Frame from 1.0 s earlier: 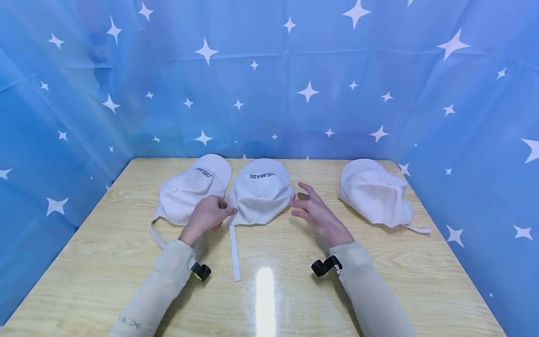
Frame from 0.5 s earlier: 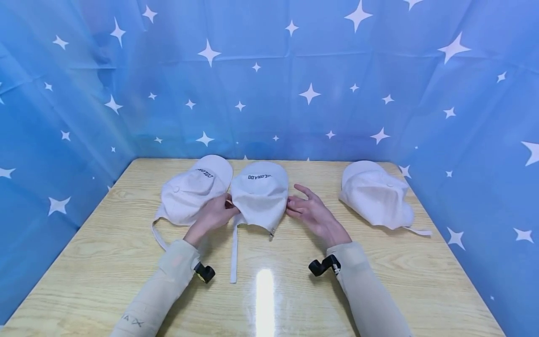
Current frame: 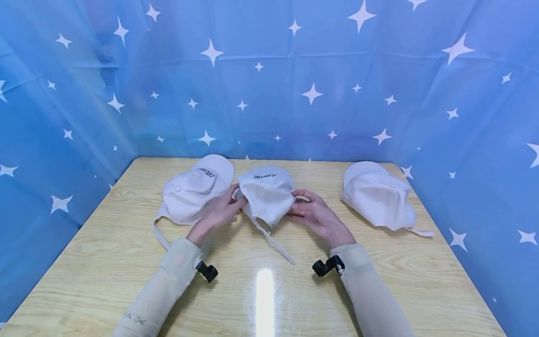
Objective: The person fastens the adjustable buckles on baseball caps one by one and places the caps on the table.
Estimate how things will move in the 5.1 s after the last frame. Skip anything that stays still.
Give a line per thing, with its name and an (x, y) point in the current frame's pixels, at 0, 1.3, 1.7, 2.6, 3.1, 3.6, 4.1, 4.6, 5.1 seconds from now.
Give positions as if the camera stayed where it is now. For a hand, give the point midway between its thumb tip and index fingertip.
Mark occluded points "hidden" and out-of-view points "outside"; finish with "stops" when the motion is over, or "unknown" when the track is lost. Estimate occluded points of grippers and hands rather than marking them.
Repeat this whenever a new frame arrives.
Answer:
white baseball cap: (266, 195) (304, 183) stops
left hand: (251, 190) (290, 193) (291, 196) (293, 209) (295, 209) (295, 207) (295, 205) (299, 210) (301, 210)
right hand: (299, 201) (334, 195) (330, 205) (330, 208) (334, 209) (338, 208) (331, 211) (329, 217) (325, 212)

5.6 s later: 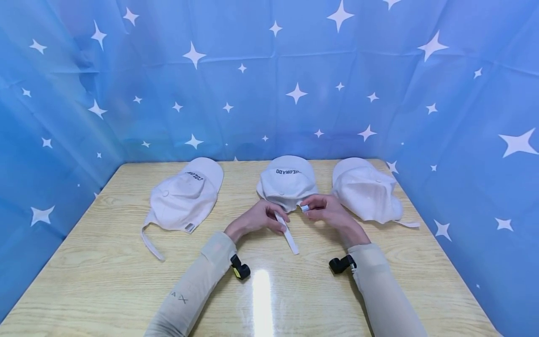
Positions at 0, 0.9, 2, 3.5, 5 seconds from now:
left hand: (294, 225) (292, 208) stops

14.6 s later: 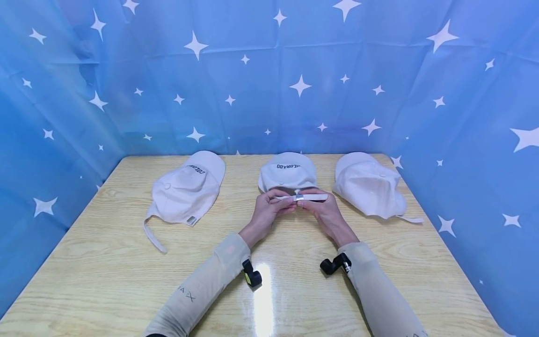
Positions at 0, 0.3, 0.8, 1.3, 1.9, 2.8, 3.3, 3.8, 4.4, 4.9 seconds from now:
right hand: (306, 197) (307, 196) (307, 197) (304, 198) (303, 198) (303, 202) (304, 202) (305, 203) (307, 200) (317, 200)

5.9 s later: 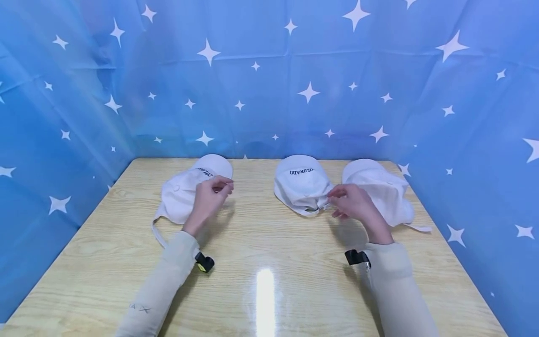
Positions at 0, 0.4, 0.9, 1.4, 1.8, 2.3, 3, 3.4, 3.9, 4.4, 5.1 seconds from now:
white baseball cap: (194, 190) (194, 190) (194, 190) (201, 191) (213, 190) (240, 185) stops
left hand: (239, 184) (195, 168) (163, 175) (182, 183) (200, 186) (229, 185) (234, 203) (236, 208) (240, 215) (243, 227) (243, 223)
right hand: (332, 198) (269, 204) (227, 203) (222, 198) (235, 193) (269, 187) (268, 207) stops

